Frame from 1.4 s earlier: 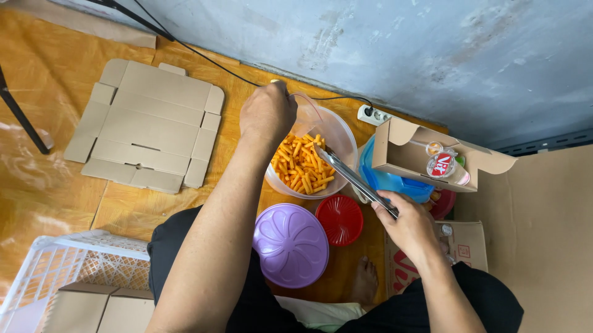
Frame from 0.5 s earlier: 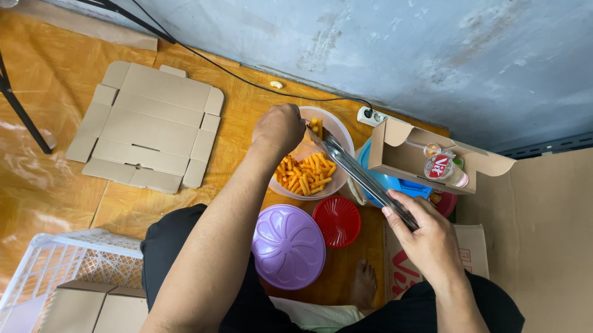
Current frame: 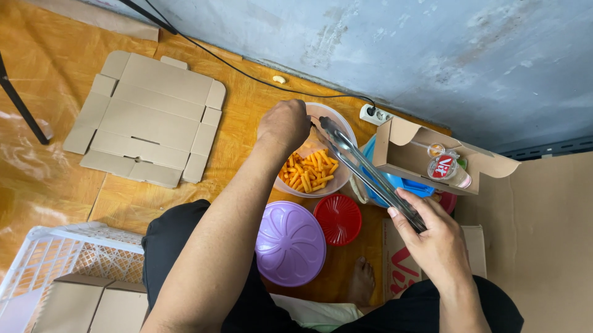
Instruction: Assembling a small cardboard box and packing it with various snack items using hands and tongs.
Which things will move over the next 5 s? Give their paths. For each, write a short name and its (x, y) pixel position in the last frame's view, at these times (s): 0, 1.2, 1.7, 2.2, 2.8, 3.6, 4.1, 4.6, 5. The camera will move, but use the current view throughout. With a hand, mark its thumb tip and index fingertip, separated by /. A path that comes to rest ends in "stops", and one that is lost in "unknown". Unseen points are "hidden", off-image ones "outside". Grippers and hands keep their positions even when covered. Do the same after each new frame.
metal tongs: (369, 173) (319, 166) (315, 167) (317, 165) (358, 192) (375, 168) (374, 172) (380, 168) (372, 173)
small clear zip bag of snack sticks: (311, 141) (315, 119) (315, 119) (312, 119) (303, 119) (319, 137) (310, 132) (313, 127) (315, 111)
left hand: (292, 120)/(298, 118) (306, 101)/(299, 108) (305, 100)/(300, 106) (301, 100)/(295, 107) (291, 99)/(286, 104) (305, 111)/(303, 124) (302, 106)/(298, 117) (297, 104)/(295, 113) (300, 91)/(295, 102)
right hand: (394, 214)/(399, 191) (329, 183)/(334, 172) (322, 180)/(327, 168) (329, 181)/(332, 170) (386, 218)/(383, 199) (394, 209)/(399, 185) (394, 212)/(401, 187) (402, 211)/(410, 187) (388, 207)/(396, 188)

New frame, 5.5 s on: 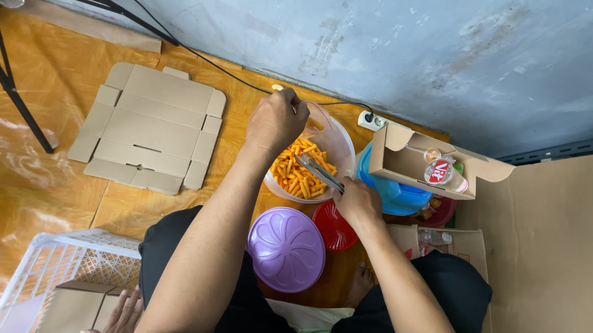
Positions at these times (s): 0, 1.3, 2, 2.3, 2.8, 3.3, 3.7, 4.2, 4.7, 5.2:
metal tongs: (326, 177) (375, 180) (391, 157) (404, 126) (454, 111) (484, 125) (486, 127) (479, 138) outside outside
small clear zip bag of snack sticks: (313, 122) (309, 136) (321, 130) (336, 146) (373, 175) (386, 189) (402, 194) (394, 217) (438, 194) (422, 164)
left hand: (305, 107)/(298, 114) (293, 114)/(291, 122) (311, 102)/(300, 116) (338, 121)/(327, 133) (377, 148)/(369, 148) (389, 160)/(389, 156) (399, 185)/(396, 182) (378, 194)/(380, 199) (409, 181)/(409, 184) (406, 161)/(399, 159)
right hand: (333, 190)/(341, 185) (396, 219)/(402, 194) (410, 207)/(421, 183) (389, 191)/(392, 180) (404, 168)/(401, 183) (427, 174)/(424, 177) (435, 186)/(434, 190) (453, 200)/(449, 193) (555, 209)/(546, 202) (564, 214)/(555, 206)

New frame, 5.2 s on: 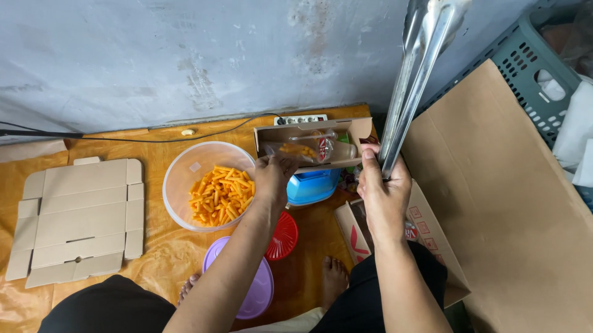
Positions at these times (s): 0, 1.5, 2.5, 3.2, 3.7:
metal tongs: (412, 88) (417, 103) (390, 108) (379, 107) (388, 102)
round purple lid: (241, 277) (241, 277) (238, 282) (221, 236) (207, 183)
left hand: (274, 155)/(276, 155) (294, 192)/(284, 190) (262, 251)/(256, 253) (173, 225)/(168, 229) (154, 204)/(153, 204)
right hand: (365, 151)/(361, 147) (372, 156)/(368, 150) (353, 159)/(349, 154) (345, 160)/(342, 154) (352, 162)/(350, 158)

